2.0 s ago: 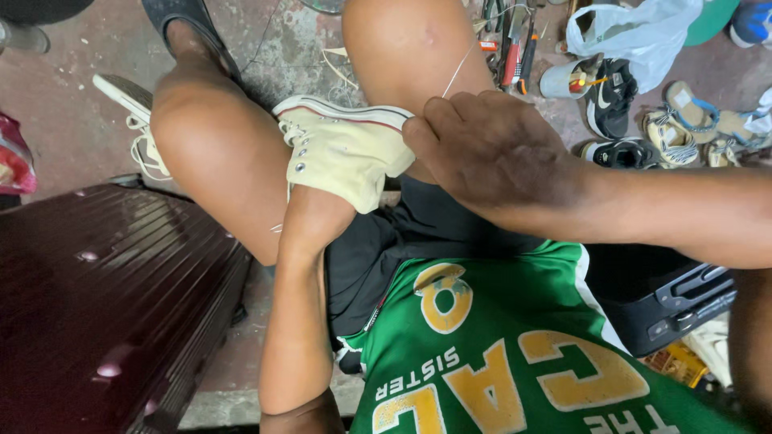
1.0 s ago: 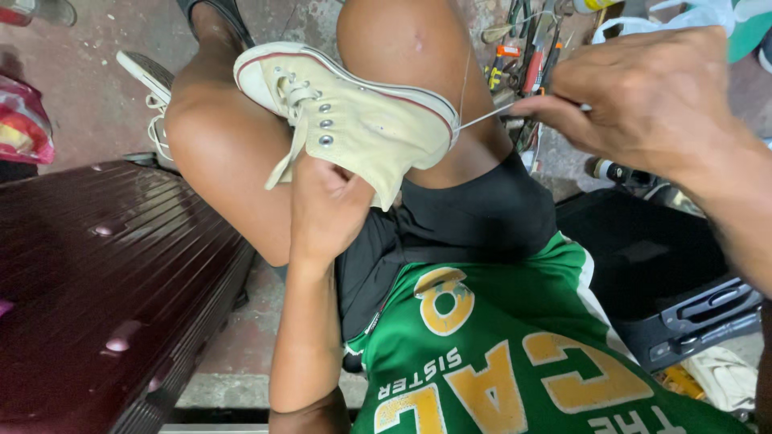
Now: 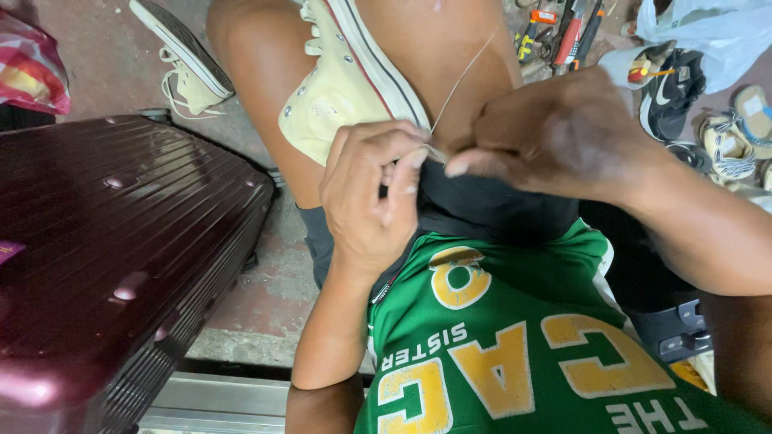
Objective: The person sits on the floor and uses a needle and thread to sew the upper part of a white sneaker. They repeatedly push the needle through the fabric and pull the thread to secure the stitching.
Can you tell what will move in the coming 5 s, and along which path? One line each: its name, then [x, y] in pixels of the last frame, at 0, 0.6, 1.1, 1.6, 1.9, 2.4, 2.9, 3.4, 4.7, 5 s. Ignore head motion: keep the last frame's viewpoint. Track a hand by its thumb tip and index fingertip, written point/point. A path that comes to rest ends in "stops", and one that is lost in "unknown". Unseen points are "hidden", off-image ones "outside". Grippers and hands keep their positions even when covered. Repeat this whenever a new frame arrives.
cream high-top sneaker: [344, 84] [330, 91] [335, 90] [325, 89] [331, 91] [353, 80] [387, 67] [395, 77] [376, 86] [374, 86]
sewing awl with yellow handle: [482, 154] [507, 162] hidden hidden hidden [452, 126] [514, 100] [517, 101] [505, 115] [516, 111]
white thread: [434, 147] [410, 168] [447, 124] [416, 169] [408, 167] [434, 132] [496, 104] [502, 103] [262, 146] [254, 151]
left hand: [420, 154]/[411, 151] [382, 185]/[382, 133] [443, 183]/[370, 105] [430, 178]/[352, 88] [423, 183]/[345, 97] [356, 138]/[346, 118] [415, 119]/[419, 95] [386, 134]/[351, 150] [379, 147]/[391, 116] [374, 151]/[377, 123]
right hand: [459, 178]/[497, 147] [475, 185]/[480, 172] [563, 42]/[594, 52] [685, 43]/[697, 37] [461, 152]/[443, 125] [407, 163]/[396, 75] [476, 132]/[464, 59] [473, 132]/[469, 64] [466, 143]/[459, 63] [472, 141]/[475, 55]

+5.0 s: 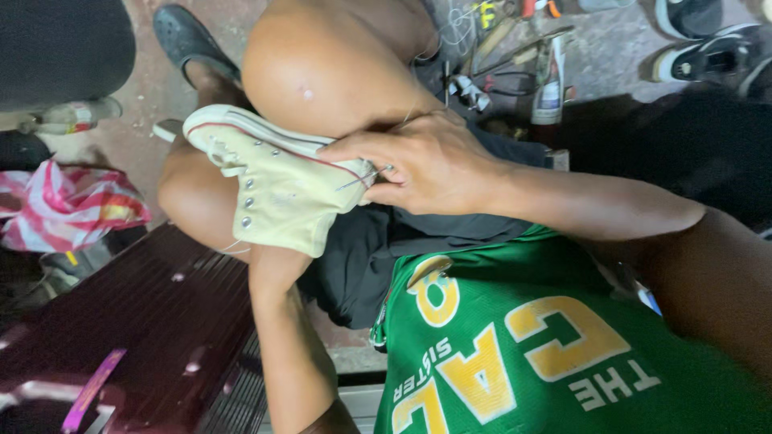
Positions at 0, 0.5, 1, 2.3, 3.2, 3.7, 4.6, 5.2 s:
cream high-top sneaker: [283, 181] [285, 176] [282, 186] [305, 192] [294, 193] [297, 191] [310, 185] [330, 179]
sewing awl with yellow handle: [384, 170] [401, 173] [371, 177] hidden [432, 211] [430, 209] [431, 181] [431, 162]
white thread: [232, 250] [234, 244] [236, 248] [385, 208] [384, 167] [384, 167] [384, 167] [297, 270]
left hand: [325, 210]/[319, 188] [325, 202]/[313, 181] [319, 205]/[303, 183] [347, 227]/[331, 208] [343, 217]/[329, 202] [349, 213]/[334, 198] [357, 201]/[348, 191] [288, 280]/[293, 278]
right hand: [362, 203]/[320, 153] [396, 215]/[351, 119] [348, 223]/[344, 157] [374, 186]/[396, 200] [403, 212]/[377, 201] [410, 212]/[378, 200] [398, 204]/[391, 191] [414, 170]/[414, 165]

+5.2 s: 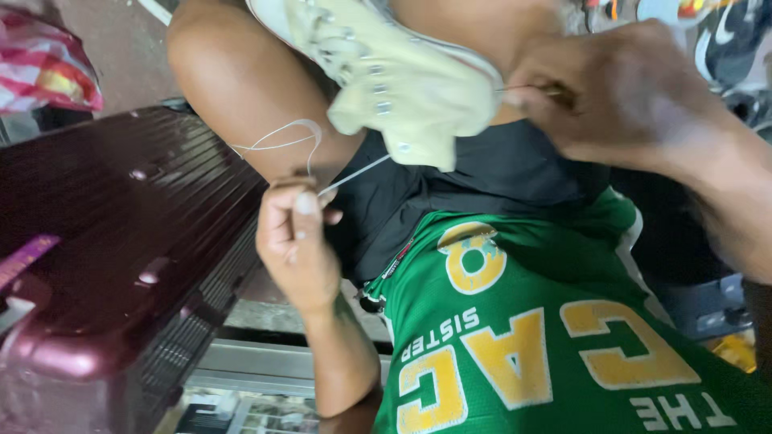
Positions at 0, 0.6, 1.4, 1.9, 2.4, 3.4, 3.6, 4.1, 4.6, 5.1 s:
cream high-top sneaker: [404, 78] [462, 39] [379, 79] [394, 87] [397, 86] [364, 109] [358, 109] [371, 101] [359, 114] [358, 108]
sewing awl with yellow handle: [549, 89] [633, 44] [483, 102] hidden hidden hidden hidden hidden [480, 174] hidden
white thread: [338, 181] [312, 166] [474, 100] [489, 90] [480, 107] [464, 139] [451, 140] [439, 178] [431, 180] [454, 153]
left hand: [309, 196]/[314, 195] [418, 154]/[384, 126] [415, 128]/[412, 95] [425, 140]/[427, 112] [427, 133]/[420, 97] [361, 195]/[328, 171] [381, 194]/[332, 174] [411, 174]/[410, 171] [414, 189]/[380, 134] [450, 181]/[367, 121]
right hand: [521, 95]/[523, 88] [582, 56]/[582, 53] [495, 109]/[485, 94] [487, 119]/[480, 105] [488, 120]/[499, 118] [503, 150]/[556, 126] [476, 160]/[527, 132] [457, 207]/[484, 164] [474, 199]/[477, 179] [491, 115]/[492, 79]

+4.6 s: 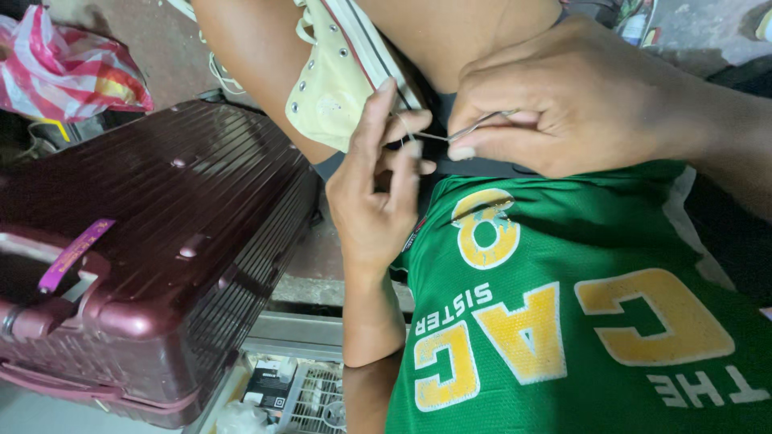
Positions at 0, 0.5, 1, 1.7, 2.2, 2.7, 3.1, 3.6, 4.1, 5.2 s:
cream high-top sneaker: [344, 75] [342, 69] [350, 53] [354, 63] [371, 35] [382, 10] [381, 38] [390, 39] [391, 59] [390, 77]
sewing awl with yellow handle: [476, 125] hidden hidden [497, 68] [477, 78] [516, 49] [525, 65] [533, 65] [514, 72] hidden
white thread: [416, 135] [439, 105] [429, 91] [443, 75] outside outside outside [283, 148] [302, 132] [489, 88]
left hand: [412, 150]/[367, 94] [452, 138]/[349, 80] [443, 143]/[333, 76] [324, 138]/[310, 126] [385, 75]/[372, 54] [417, 64]/[405, 19] [402, 98]/[417, 81] [205, 146]/[209, 192] [423, 112]/[427, 80] [425, 133]/[406, 97]
right hand: [471, 153]/[474, 131] [483, 57]/[479, 14] unknown

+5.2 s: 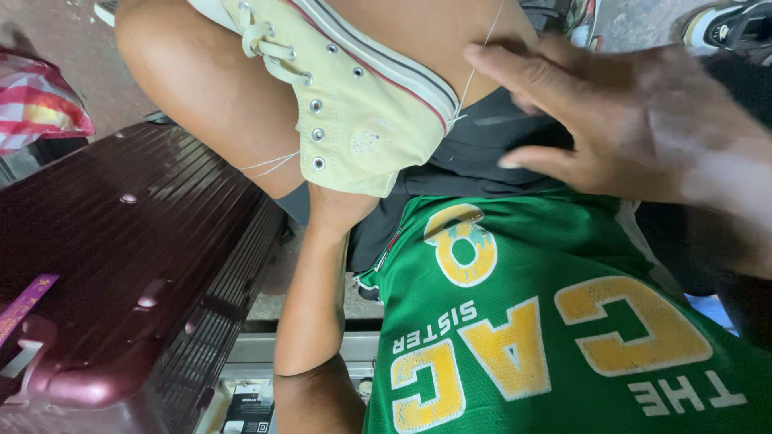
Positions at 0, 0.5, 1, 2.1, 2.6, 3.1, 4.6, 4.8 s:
cream high-top sneaker: [356, 102] [358, 100] [362, 106] [349, 118] [332, 111] [343, 111] [388, 78] [429, 37]
sewing awl with yellow handle: hidden [510, 113] [541, 63] hidden [511, 163] [514, 161] [509, 89] [586, 40]
white thread: [456, 117] [470, 122] [462, 78] [462, 78] [462, 78] [462, 78] [335, 190] [284, 196]
left hand: [395, 155]/[374, 122] [394, 166]/[390, 129] [404, 159]/[380, 111] [409, 165]/[392, 145] [393, 155]/[375, 129] [404, 151]/[389, 129] [337, 188]/[342, 191] [261, 216]/[251, 215]
right hand: [501, 148]/[477, 34] [487, 135]/[506, 112] [514, 77]/[519, 94] [544, 69]/[530, 49] [474, 153]/[446, 130] [482, 148]/[451, 127] [491, 98]/[501, 83] [540, 48]/[550, 31]

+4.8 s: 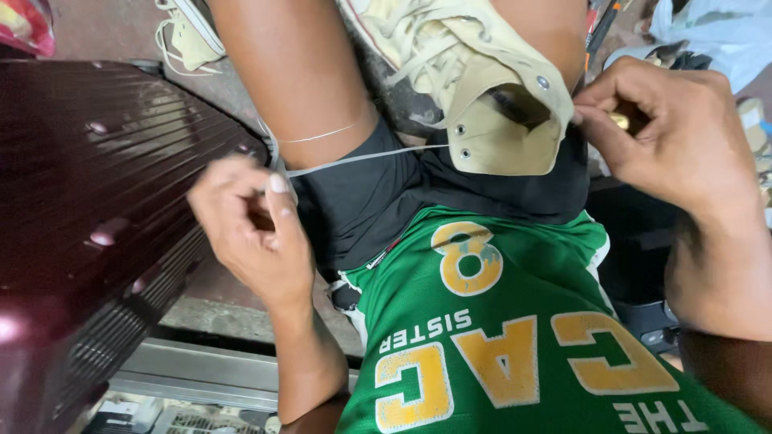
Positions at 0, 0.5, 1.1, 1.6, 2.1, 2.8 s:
cream high-top sneaker: [482, 78] [467, 65] [427, 70] [422, 73] [427, 88] [401, 128]
sewing awl with yellow handle: [613, 119] [606, 113] [565, 133] [522, 136] [528, 133] [512, 182]
white thread: [344, 160] [336, 160] [326, 147] [333, 144] [333, 144] [482, 183]
left hand: [281, 183]/[269, 179] [410, 183]/[401, 174] [462, 137]/[472, 115] [456, 146]/[460, 120] [459, 154]/[469, 131] [458, 224]/[447, 208]
right hand: [575, 115]/[586, 105] [567, 114]/[571, 113] [534, 137]/[534, 123] [525, 144]/[532, 130] [521, 146]/[566, 137] [515, 196]/[566, 185]

